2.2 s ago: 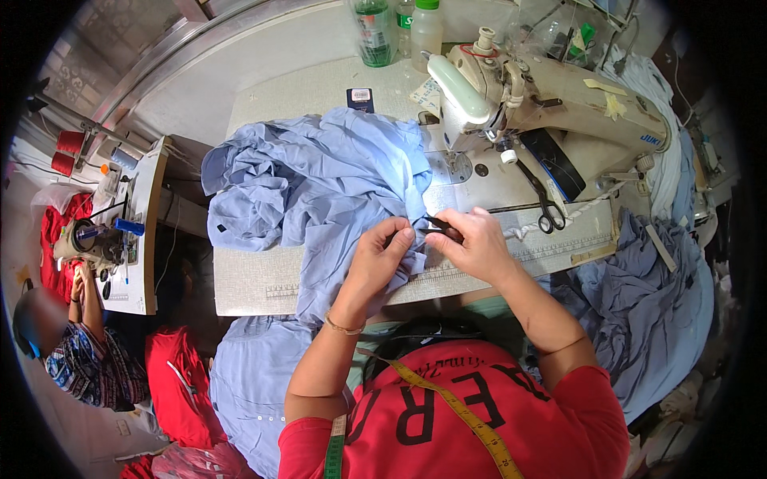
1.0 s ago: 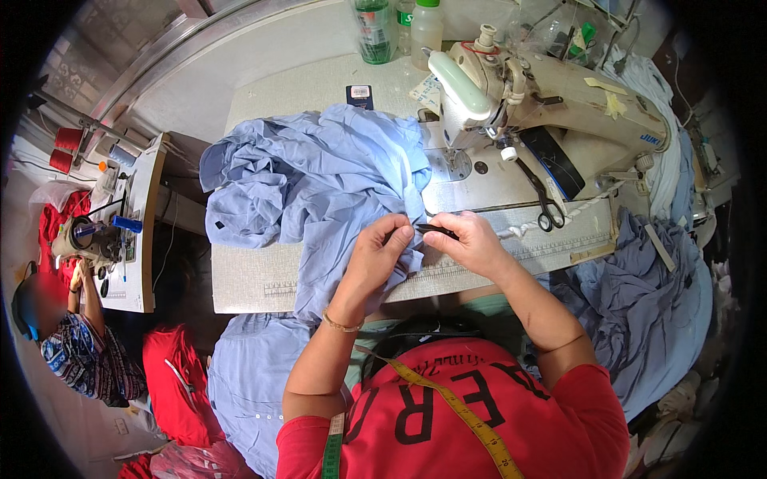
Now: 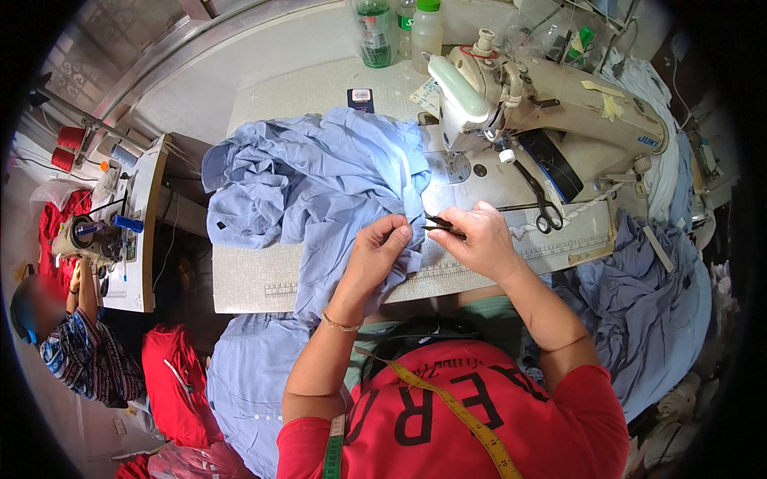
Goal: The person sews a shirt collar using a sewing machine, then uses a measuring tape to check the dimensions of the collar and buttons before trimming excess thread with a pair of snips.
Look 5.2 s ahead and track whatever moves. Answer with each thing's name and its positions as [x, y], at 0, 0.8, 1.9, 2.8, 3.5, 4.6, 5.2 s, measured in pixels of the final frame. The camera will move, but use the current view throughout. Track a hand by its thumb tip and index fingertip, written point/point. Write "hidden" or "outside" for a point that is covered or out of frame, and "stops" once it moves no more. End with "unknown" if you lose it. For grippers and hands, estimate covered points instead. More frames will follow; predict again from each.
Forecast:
right hand: [433, 239]/[448, 228] [430, 240]/[441, 229] [427, 245]/[438, 229] [427, 247]/[437, 231] [423, 236]/[432, 235] [425, 238]/[430, 227] [431, 233]/[442, 227]

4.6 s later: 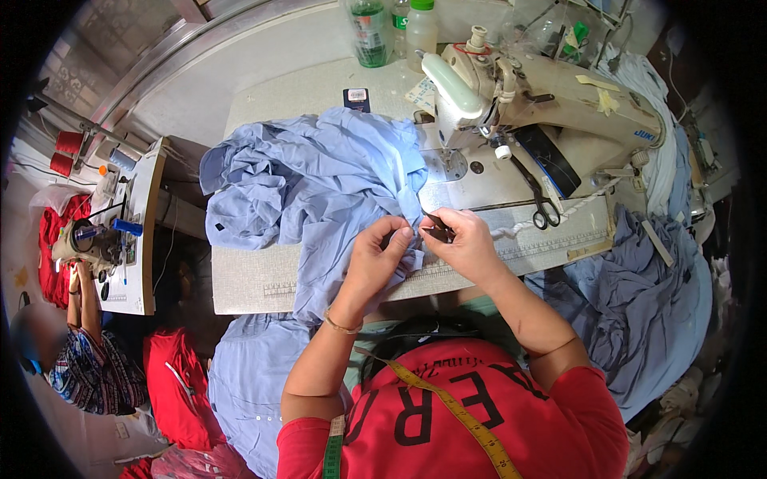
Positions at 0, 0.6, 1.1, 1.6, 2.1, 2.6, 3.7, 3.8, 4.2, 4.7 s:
black thread snips: [440, 229] [451, 223] [436, 232] [435, 233] [435, 233] [499, 203] stops
right hand: [423, 235]/[427, 225] [428, 231]/[440, 224] [420, 244]/[433, 228] [420, 243]/[435, 235] [420, 245]/[434, 239] [476, 204]/[482, 185] [426, 238]/[425, 237] stops

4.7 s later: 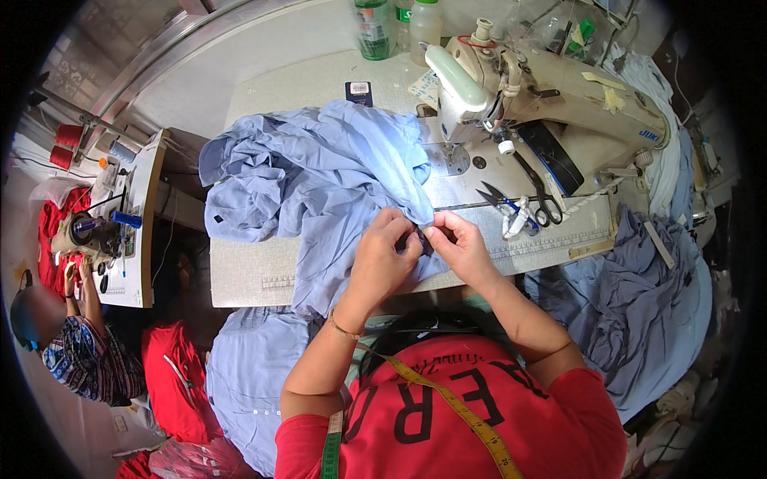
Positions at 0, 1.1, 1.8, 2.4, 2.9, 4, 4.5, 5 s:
black thread snips: [505, 204] [505, 204] [454, 224] [436, 233] stops
right hand: [424, 235]/[427, 235] [423, 235]/[420, 229] [463, 233]/[457, 217] [444, 245]/[443, 229] [443, 246]/[442, 229] [437, 245]/[436, 231] stops

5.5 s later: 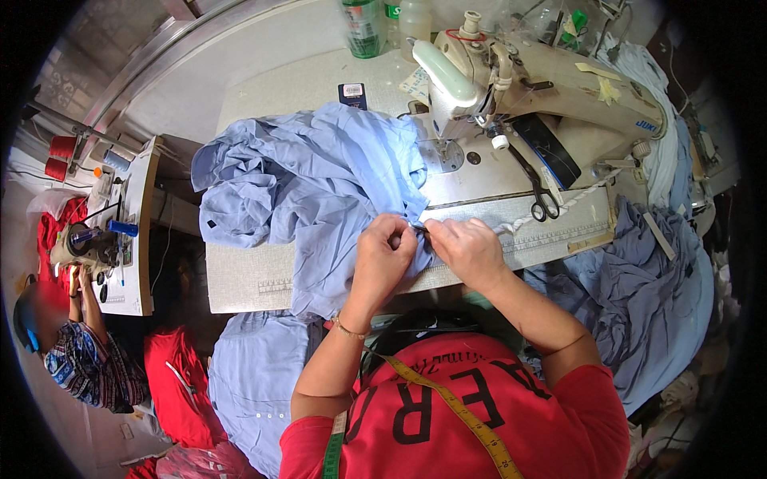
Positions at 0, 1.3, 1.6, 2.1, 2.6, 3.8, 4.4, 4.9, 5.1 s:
black thread snips: [427, 231] [431, 233] [429, 233] [429, 233] [430, 231] [434, 219] [428, 238] [428, 208] [427, 208]
right hand: [433, 240]/[432, 226] [434, 244]/[434, 226] [434, 244]/[434, 226] [434, 243]/[431, 226] [428, 238]/[427, 220] [422, 232]/[418, 205] [421, 248]/[423, 221] [417, 222]/[421, 180] [418, 225]/[423, 180]

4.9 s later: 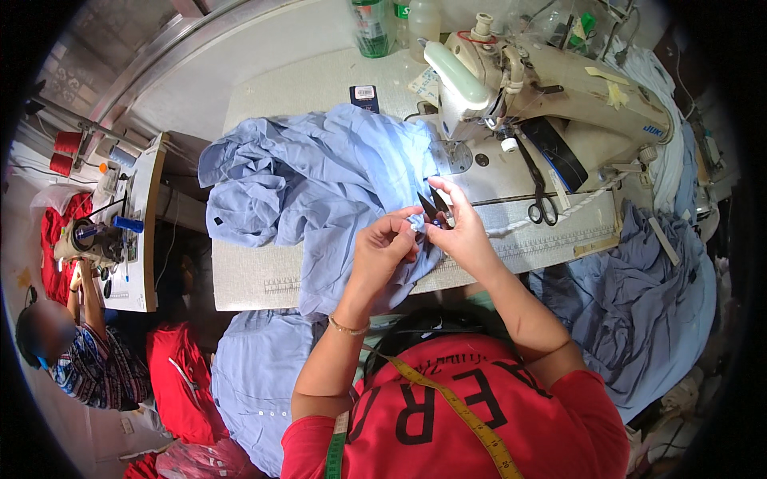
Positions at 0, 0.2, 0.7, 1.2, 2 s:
black thread snips: [436, 210] [436, 209] [434, 235] stops
right hand: [425, 224]/[430, 182] [427, 226]/[432, 181] [441, 247]/[437, 227] stops

